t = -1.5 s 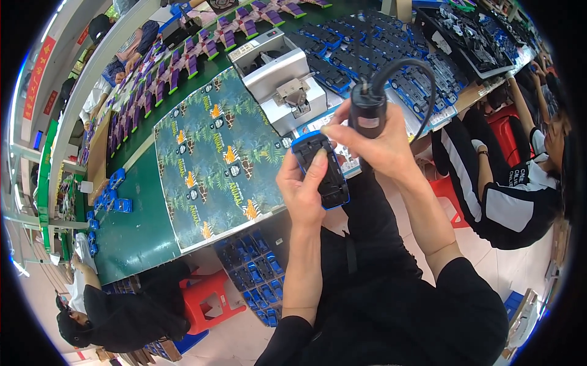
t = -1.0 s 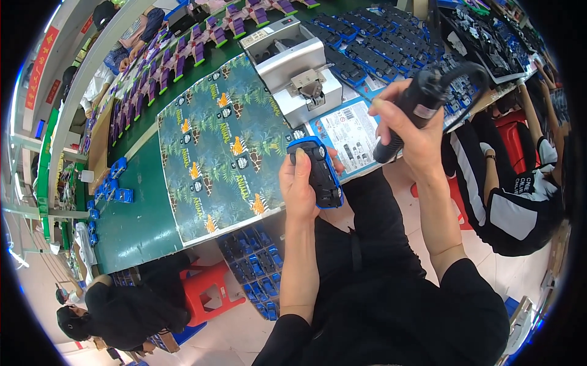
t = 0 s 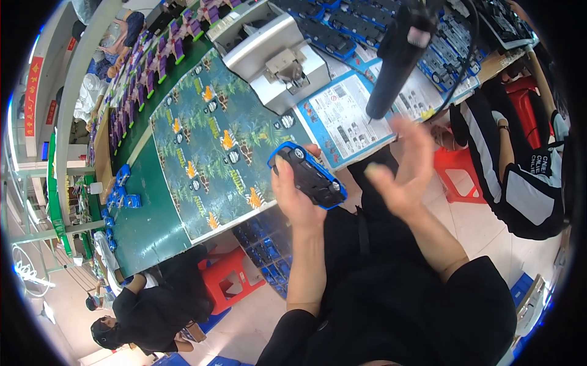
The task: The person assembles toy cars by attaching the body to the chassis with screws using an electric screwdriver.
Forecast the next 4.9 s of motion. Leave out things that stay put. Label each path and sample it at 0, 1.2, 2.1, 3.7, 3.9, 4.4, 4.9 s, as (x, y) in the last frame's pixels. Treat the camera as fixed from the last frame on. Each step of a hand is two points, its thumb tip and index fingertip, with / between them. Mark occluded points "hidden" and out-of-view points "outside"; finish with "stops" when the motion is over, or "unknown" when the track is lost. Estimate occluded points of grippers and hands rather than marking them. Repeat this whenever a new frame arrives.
blue toy car with black chassis: (309, 176) (328, 212) (324, 276) hidden hidden hidden hidden
blue toy car with black chassis: hidden hidden hidden (413, 72) (434, 100) (335, 174) (282, 152)
left hand: (274, 164)/(298, 148) (314, 226)/(307, 206) (334, 273)/(332, 276) (290, 229)/(289, 223) (310, 217)/(306, 207) (328, 165)/(322, 144) (255, 142)/(275, 127)
right hand: (364, 169)/(402, 117) (341, 227)/(340, 199) (313, 253)/(307, 235) (413, 89)/(425, 70) (427, 118)/(444, 92) (347, 202)/(356, 162) (406, 104)/(425, 77)

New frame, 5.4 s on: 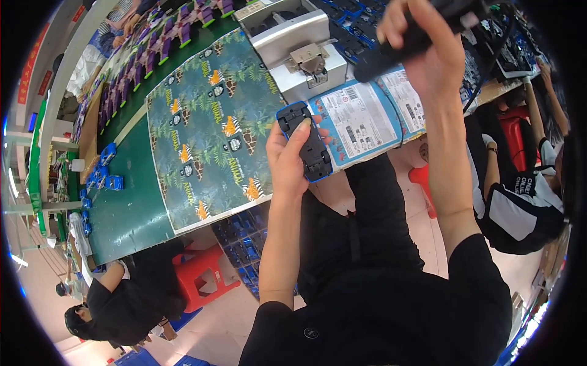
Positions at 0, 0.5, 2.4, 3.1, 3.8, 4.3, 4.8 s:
black electric screwdriver: (417, 38) (319, 18) (320, 15) (404, 103) (398, 127) (395, 138) (426, 107)
blue toy car with black chassis: (305, 142) (309, 140) (290, 140) (293, 137) (298, 138) (296, 141) (283, 146)
left hand: (302, 124)/(305, 116) (311, 124)/(309, 114) (294, 135)/(278, 109) (301, 132)/(279, 104) (304, 130)/(284, 103) (303, 131)/(294, 112) (241, 128)/(283, 110)
right hand: (415, 10)/(402, 12) (251, 18)/(280, 24) (230, 38)/(263, 38) (349, 127)/(348, 120) (338, 173)/(343, 146) (345, 192)/(349, 156) (387, 112)/(392, 101)

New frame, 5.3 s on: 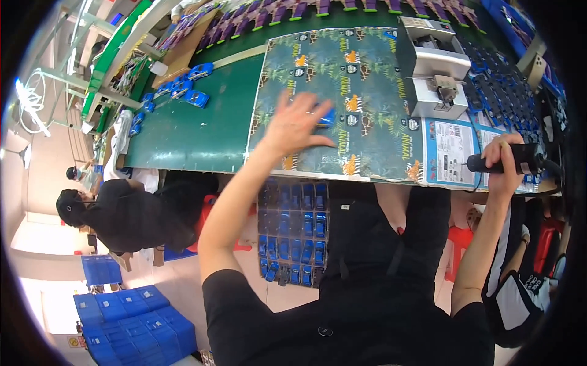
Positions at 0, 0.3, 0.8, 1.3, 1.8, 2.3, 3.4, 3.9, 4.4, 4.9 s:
black electric screwdriver: (509, 159) (509, 156) (531, 225) (531, 237) (539, 212) (524, 152) (525, 130) (509, 151) (512, 152) (496, 156)
blue toy car with black chassis: (319, 117) (211, 109) stops
blue toy car with black chassis: hidden hidden (527, 157) (526, 157) (448, 154) (413, 153) (424, 159) stops
left hand: (331, 145)/(327, 104) (281, 138)/(262, 115) (502, 149)/(499, 135) (526, 153)/(512, 128) (422, 124)/(445, 129) (408, 133)/(416, 133) (429, 140)/(428, 138) (430, 144)/(428, 140) stops
right hand: (502, 147)/(501, 145) (501, 143)/(500, 142) (508, 236)/(512, 222) (509, 245)/(519, 225) (537, 216)/(529, 201) (539, 151)/(529, 139) (529, 114)/(518, 107) (498, 138)/(496, 135) (514, 153)/(506, 136) (482, 150)/(486, 141)

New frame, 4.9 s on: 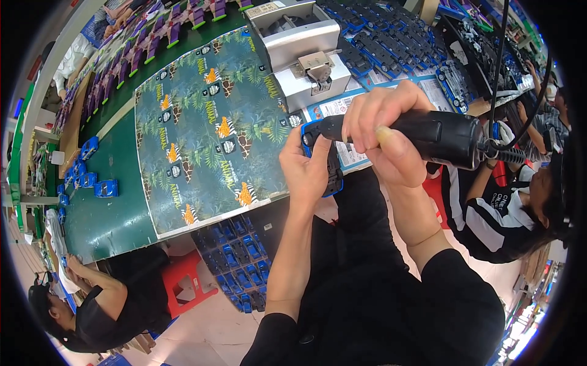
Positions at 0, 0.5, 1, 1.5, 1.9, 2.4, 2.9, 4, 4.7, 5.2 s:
black electric screwdriver: (404, 134) (451, 108) (348, 19) (409, 122) (388, 126) (388, 140) (430, 144) (412, 128) (474, 192) (497, 187)
blue toy car with black chassis: (323, 159) (310, 160) (291, 155) (284, 157) (284, 155) (281, 153) (276, 166) (72, 232) hidden hidden
blue toy car with black chassis: hidden hidden hidden hidden hidden hidden hidden hidden (459, 93) (448, 105)
left hand: (327, 134)/(322, 127) (293, 122)/(292, 119) (289, 146)/(267, 117) (294, 139)/(275, 117) (294, 140)/(278, 116) (290, 137)/(277, 117) (231, 141)/(274, 113) (159, 208)/(138, 205) (443, 83)/(419, 79) (425, 82)/(415, 78)
right hand: (379, 137)/(383, 117) (463, 100)/(435, 84) (294, 11)/(312, 32) (394, 113)/(376, 115) (350, 138)/(352, 133) (359, 174)/(354, 148) (446, 155)/(417, 133) (410, 115)/(407, 113) (461, 233)/(456, 206) (478, 213)/(475, 189)

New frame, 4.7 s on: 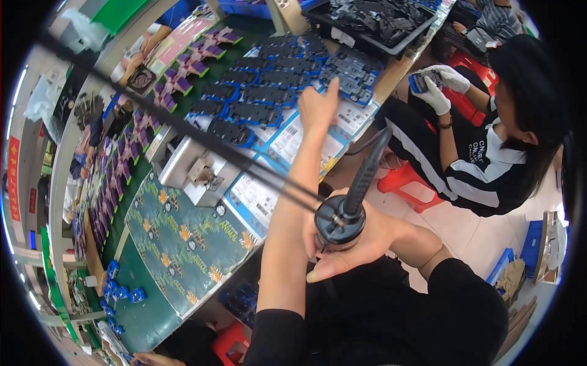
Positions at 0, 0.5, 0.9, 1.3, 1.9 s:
black electric screwdriver: (338, 224) (389, 192) (276, 187) (250, 191) (248, 183)
blue toy car with black chassis: (347, 88) (304, 135) (254, 229) (245, 243) (253, 241)
left hand: (336, 84)/(318, 95) (294, 114)/(292, 112) (253, 216)/(246, 203) (252, 235)/(236, 216) (242, 231)/(241, 207)
right hand: (314, 279)/(312, 251) (357, 242)/(353, 212) (249, 217)/(254, 200) (231, 225)/(238, 203) (230, 218)/(240, 198)

